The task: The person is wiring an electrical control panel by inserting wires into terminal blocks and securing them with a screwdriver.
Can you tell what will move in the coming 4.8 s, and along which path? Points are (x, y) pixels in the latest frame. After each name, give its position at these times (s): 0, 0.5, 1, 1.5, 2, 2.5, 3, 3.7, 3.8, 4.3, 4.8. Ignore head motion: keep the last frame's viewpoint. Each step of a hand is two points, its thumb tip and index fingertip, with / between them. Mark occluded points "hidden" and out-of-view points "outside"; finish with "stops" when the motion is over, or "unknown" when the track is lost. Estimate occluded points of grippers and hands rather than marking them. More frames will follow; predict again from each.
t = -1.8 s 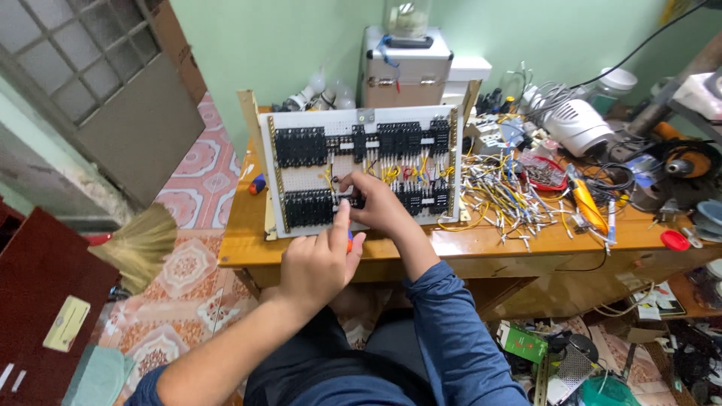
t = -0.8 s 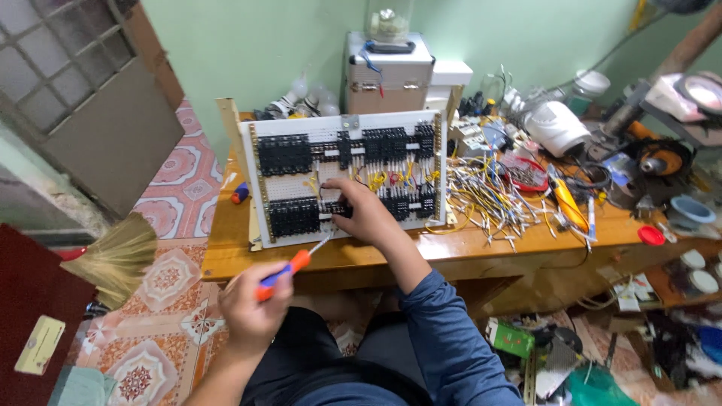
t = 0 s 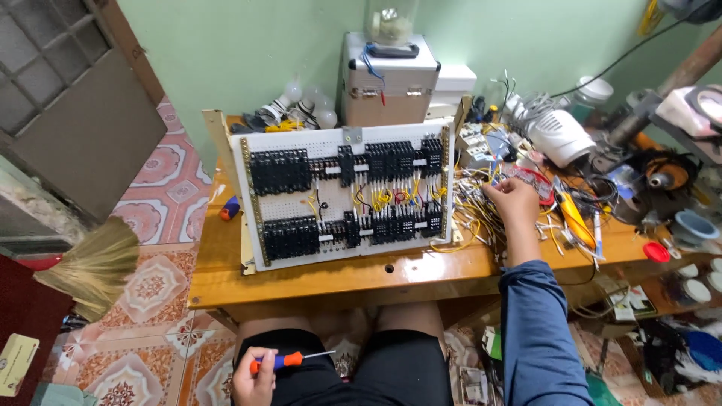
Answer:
orange and blue screwdriver: (292, 360) (290, 362) (290, 366) (293, 365) (283, 358) (273, 379) (332, 355) hidden hidden hidden hidden
short yellow wire with white ends: (487, 194) (501, 183) (525, 169) (538, 178) (445, 288) (396, 349) (347, 346) (348, 352) (347, 353) (347, 364) (347, 365)
left hand: (268, 353)/(276, 356) (268, 358)/(274, 361) (268, 362)/(275, 364) (273, 361)/(276, 362) (252, 358)/(263, 357) outside/(295, 370) (338, 363)/(349, 346) (350, 365)/(360, 366) (349, 362)/(357, 363) (344, 369)/(348, 374) (346, 374)/(347, 381)
right hand: (483, 184)/(495, 196) (508, 174)/(510, 177) (550, 143)/(551, 145) (550, 146)/(546, 149) (461, 243)/(459, 242) (400, 311)/(396, 300) (348, 345)/(342, 333) (347, 342)/(354, 310) (346, 346)/(351, 322) (353, 373)/(351, 346) (351, 374)/(352, 365)

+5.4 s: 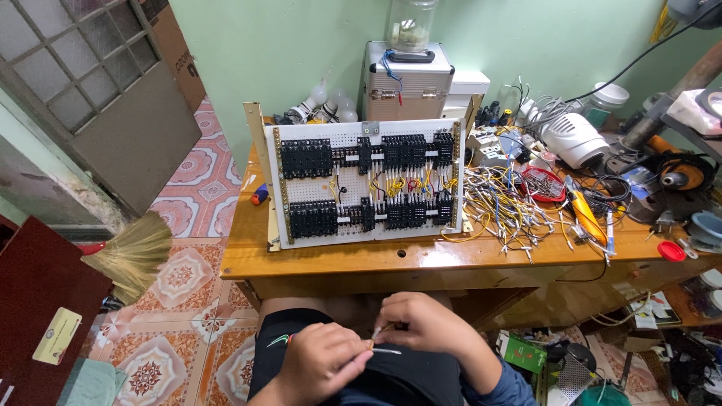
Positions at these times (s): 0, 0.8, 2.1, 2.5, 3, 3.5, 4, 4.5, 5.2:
orange and blue screwdriver: (359, 348) hidden hidden hidden (314, 269) (318, 285) (323, 304) (328, 324) (332, 318)
short yellow wire with white ends: (371, 342) (362, 331) (357, 335) (367, 315) (359, 250) (359, 260) (354, 276) (363, 302) (354, 295)
left hand: (371, 355)/(369, 350) (362, 338)/(369, 322) (358, 338)/(356, 352) (364, 314)/(358, 325) (355, 262)/(347, 267) (351, 272)/(348, 277) (352, 279)/(352, 294) (361, 300)/(354, 314) (360, 300)/(353, 313)
right hand: (375, 342)/(379, 335) (368, 333)/(370, 330) (362, 355)/(365, 351) (373, 323)/(376, 314) (360, 243)/(367, 245) (364, 254)/(345, 238) (361, 294)/(363, 287) (367, 308)/(369, 302) (368, 319)/(355, 319)

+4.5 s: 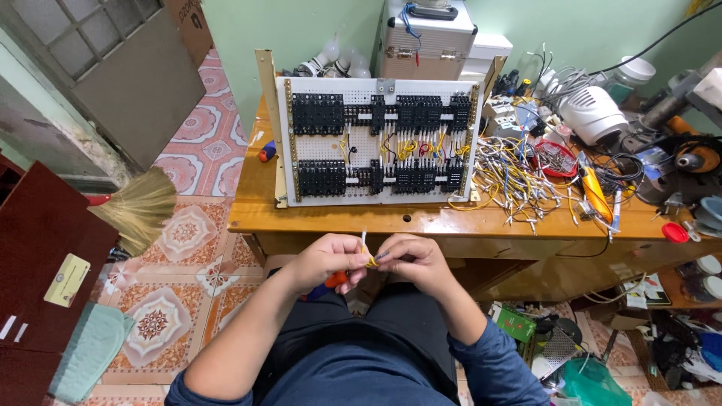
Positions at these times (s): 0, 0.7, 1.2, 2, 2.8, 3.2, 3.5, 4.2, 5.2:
orange and blue screwdriver: (336, 280) (339, 275) (349, 259) (343, 264) (316, 257) (314, 269) (333, 306) (329, 304) (327, 301)
short yellow wire with white ends: (371, 261) (363, 254) (373, 257) (373, 258) (363, 243) (397, 208) (374, 153) (362, 133) (360, 138)
left hand: (370, 259)/(362, 272) (368, 260)/(360, 271) (368, 259)/(356, 271) (368, 265)/(366, 267) (345, 256)/(344, 248) (331, 269)/(333, 264) (337, 305)/(343, 296) (332, 310)/(337, 291) (333, 311)/(334, 289)
right hand: (374, 267)/(377, 261) (378, 276)/(364, 275) (369, 271)/(374, 244) (368, 274)/(375, 256) (365, 234)/(365, 234) (394, 194)/(391, 197) (375, 146)/(367, 144) (356, 128)/(361, 125) (361, 139)/(356, 142)

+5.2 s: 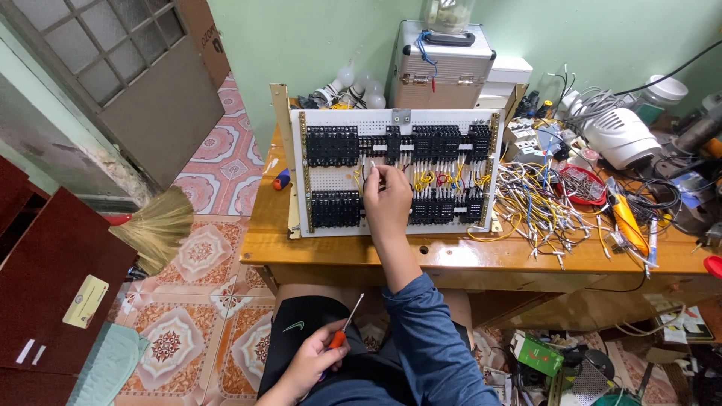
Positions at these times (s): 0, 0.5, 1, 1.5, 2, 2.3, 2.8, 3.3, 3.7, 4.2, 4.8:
orange and blue screwdriver: (338, 336) (337, 337) (337, 336) (341, 335) (279, 223) (353, 168) (365, 162) (376, 158) stops
left hand: (345, 348)/(346, 322) (344, 348)/(345, 322) (342, 348)/(344, 321) (334, 356)/(343, 320) (268, 230)/(240, 208) (357, 177)/(348, 157) (374, 166)/(368, 152) (388, 176)/(403, 157) (383, 169)/(410, 143) (373, 163)/(404, 138) (389, 179)/(398, 155)

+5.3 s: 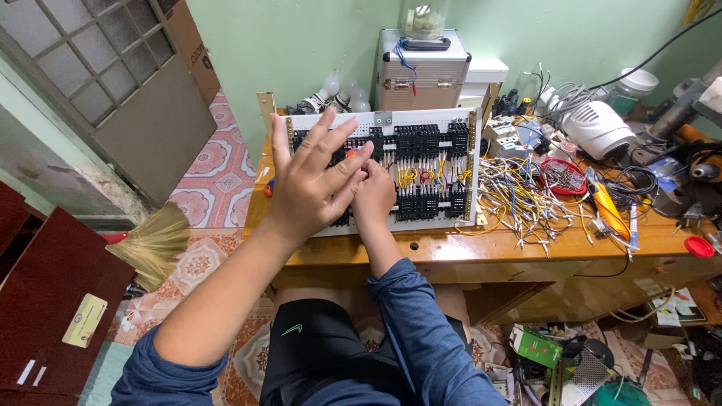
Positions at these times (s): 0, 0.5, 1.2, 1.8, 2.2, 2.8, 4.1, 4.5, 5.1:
orange and blue screwdriver: (352, 155) hidden hidden (350, 159) (349, 163) (358, 172) (310, 229) stops
left hand: (362, 168)/(373, 148) (358, 167)/(372, 144) (354, 168)/(373, 145) (362, 173)/(372, 157) (355, 174)/(368, 159) (359, 187)/(361, 159) (280, 244)/(269, 228) (290, 245)/(278, 230) (292, 249)/(280, 234)
right hand: (357, 169)/(352, 171) (356, 167)/(353, 168) (355, 170)/(352, 170) (356, 171)/(353, 171) (362, 166)/(354, 174) (368, 179)/(365, 173) (357, 194)/(360, 191) stops

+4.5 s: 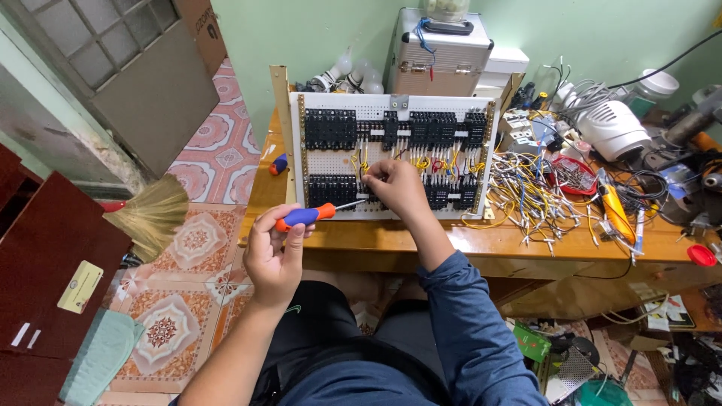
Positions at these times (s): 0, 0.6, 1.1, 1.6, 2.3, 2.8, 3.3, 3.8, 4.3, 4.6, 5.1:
orange and blue screwdriver: (323, 212) (322, 215) (324, 217) (326, 219) (331, 214) (358, 206) (372, 211) (372, 207) (376, 210) stops
left hand: (298, 226)/(287, 209) (299, 230)/(288, 214) (298, 232)/(288, 217) (301, 232)/(292, 218) (311, 227)/(301, 212) (355, 228)/(354, 209) (375, 237)/(384, 221) (368, 233)/(383, 216) (368, 239)/(394, 223) (378, 244)/(395, 233) (372, 237)/(393, 225)

